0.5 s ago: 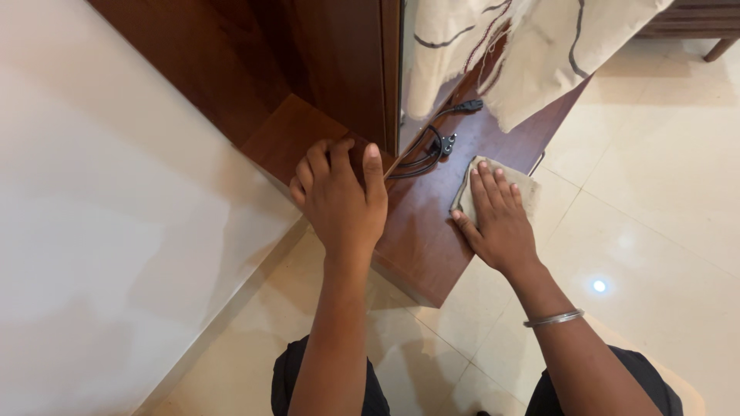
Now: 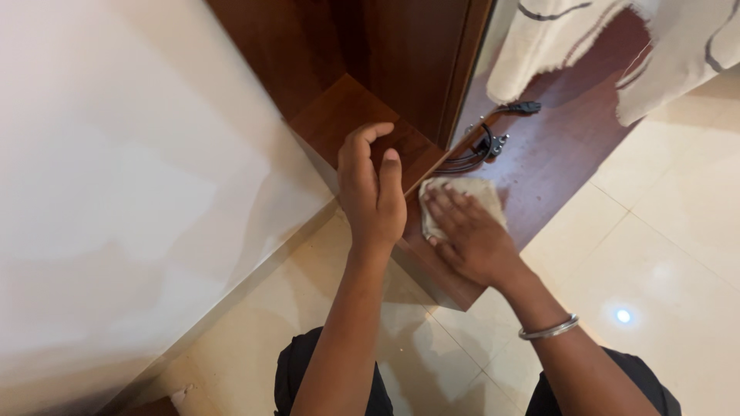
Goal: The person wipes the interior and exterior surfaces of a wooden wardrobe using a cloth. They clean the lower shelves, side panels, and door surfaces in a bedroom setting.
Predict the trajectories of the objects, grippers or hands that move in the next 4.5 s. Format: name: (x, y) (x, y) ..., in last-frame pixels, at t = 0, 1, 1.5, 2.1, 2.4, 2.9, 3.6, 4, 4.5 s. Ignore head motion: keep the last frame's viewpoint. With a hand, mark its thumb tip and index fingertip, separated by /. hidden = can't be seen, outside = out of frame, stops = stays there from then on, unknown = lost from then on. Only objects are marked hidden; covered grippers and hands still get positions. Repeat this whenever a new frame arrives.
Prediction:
small beige cleaning cloth: (462, 209) (521, 176) (453, 204) (566, 154) (526, 187) (444, 185) (405, 149) (411, 154) (432, 176)
left hand: (391, 152)/(389, 129) (399, 160)/(392, 137) (403, 160)/(392, 135) (385, 162)/(392, 142) (386, 163)/(391, 146) (413, 169)/(401, 164) (433, 178)/(415, 129) (416, 176)/(429, 137) (428, 184)/(446, 173)
right hand: (432, 241)/(429, 195) (473, 186)/(499, 144) (414, 240)/(416, 194) (521, 161)/(539, 127) (556, 157)/(528, 158) (533, 165)/(470, 157) (482, 167)/(449, 178) (488, 167)/(460, 177) (488, 172)/(469, 178)

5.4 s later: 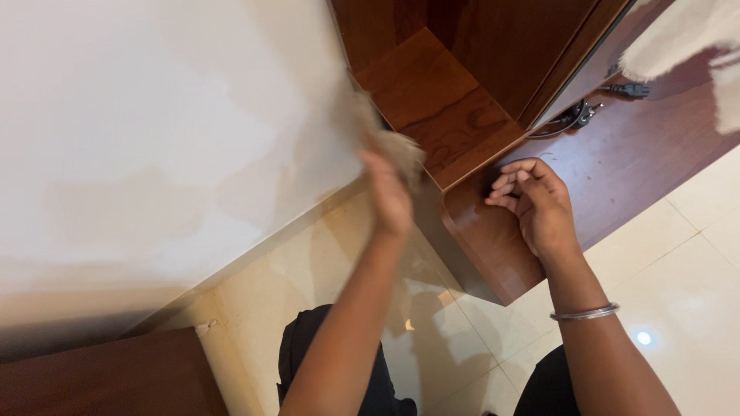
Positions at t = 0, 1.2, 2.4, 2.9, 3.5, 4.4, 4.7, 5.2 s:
small beige cleaning cloth: (384, 136) (392, 99) (408, 140) (404, 181) (416, 186) (428, 159) (431, 169) (432, 184)
left hand: (365, 160)/(359, 118) (380, 112)/(391, 94) (424, 166)/(391, 126) (398, 172)/(393, 161) (420, 190)/(406, 170) (462, 173)/(401, 138) (460, 179)/(404, 148) (459, 203)/(402, 168)
right hand: (522, 172)/(508, 171) (455, 229)/(462, 177) (455, 208)/(453, 201) (461, 206)/(454, 201) (469, 206)/(453, 195) (495, 214)/(475, 163) (494, 207)/(473, 167) (498, 180)/(472, 171)

